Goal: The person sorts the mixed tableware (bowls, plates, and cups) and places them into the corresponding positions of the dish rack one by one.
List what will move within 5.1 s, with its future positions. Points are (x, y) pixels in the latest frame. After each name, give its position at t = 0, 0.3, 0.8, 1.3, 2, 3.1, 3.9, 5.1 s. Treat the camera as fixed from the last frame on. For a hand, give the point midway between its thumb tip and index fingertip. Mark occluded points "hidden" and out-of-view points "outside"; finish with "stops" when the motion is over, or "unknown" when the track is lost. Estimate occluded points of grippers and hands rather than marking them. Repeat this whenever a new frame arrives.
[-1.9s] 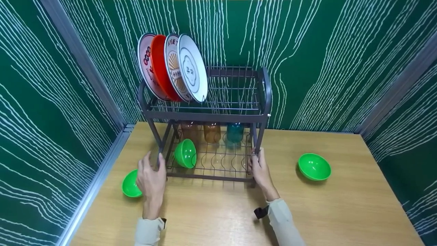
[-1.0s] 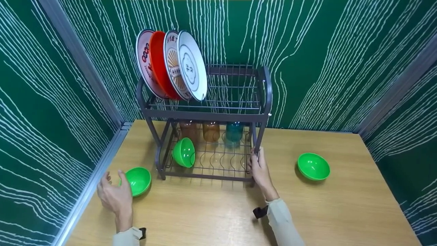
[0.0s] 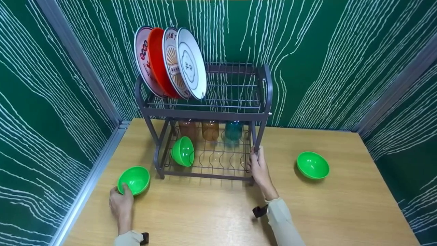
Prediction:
green plastic bowl: (134, 180) (134, 180) (134, 182) (131, 183) (130, 182) (153, 164) (163, 150) (169, 145)
left hand: (128, 185) (131, 186) (132, 187) (126, 186) (120, 179) (148, 157) (174, 144) (185, 139)

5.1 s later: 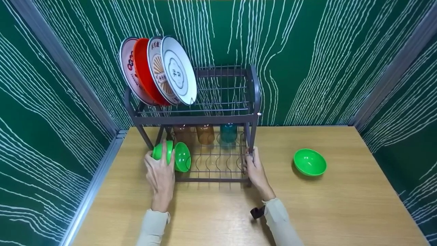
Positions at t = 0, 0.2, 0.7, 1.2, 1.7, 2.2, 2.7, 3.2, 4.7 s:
left hand: (179, 145) (181, 145) (183, 145) (182, 146) (181, 146) (176, 147) (176, 148) (176, 148) (190, 170)
right hand: (255, 151) (255, 151) (255, 151) (255, 150) (255, 151) (255, 150) (255, 150) (255, 151) (297, 153)

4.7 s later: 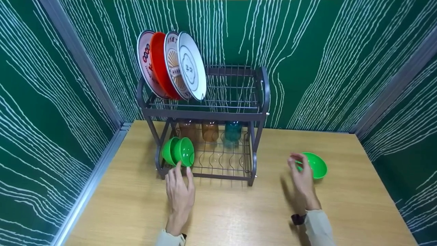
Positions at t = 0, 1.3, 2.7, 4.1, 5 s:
green plastic bowl: (313, 166) (311, 165) (298, 176) (255, 201) (241, 195)
left hand: (194, 165) (220, 186) (227, 194) (249, 190) (239, 185)
right hand: (300, 156) (332, 166) (319, 173) (272, 190) (262, 190)

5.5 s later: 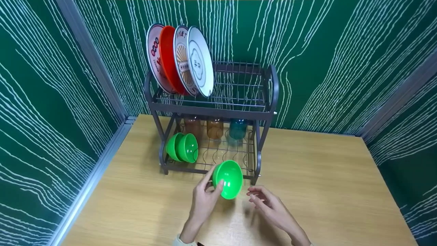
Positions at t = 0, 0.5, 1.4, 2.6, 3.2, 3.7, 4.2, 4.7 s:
green plastic bowl: (228, 180) (210, 161) (200, 144) (202, 146) (201, 145) (201, 146) (199, 148) (199, 149)
left hand: (228, 172) (213, 156) (213, 141) (213, 145) (210, 143) (206, 146) (208, 152) (212, 171)
right hand: (258, 192) (251, 195) (252, 194) (269, 213) (279, 221) (283, 225) (284, 229) (284, 230)

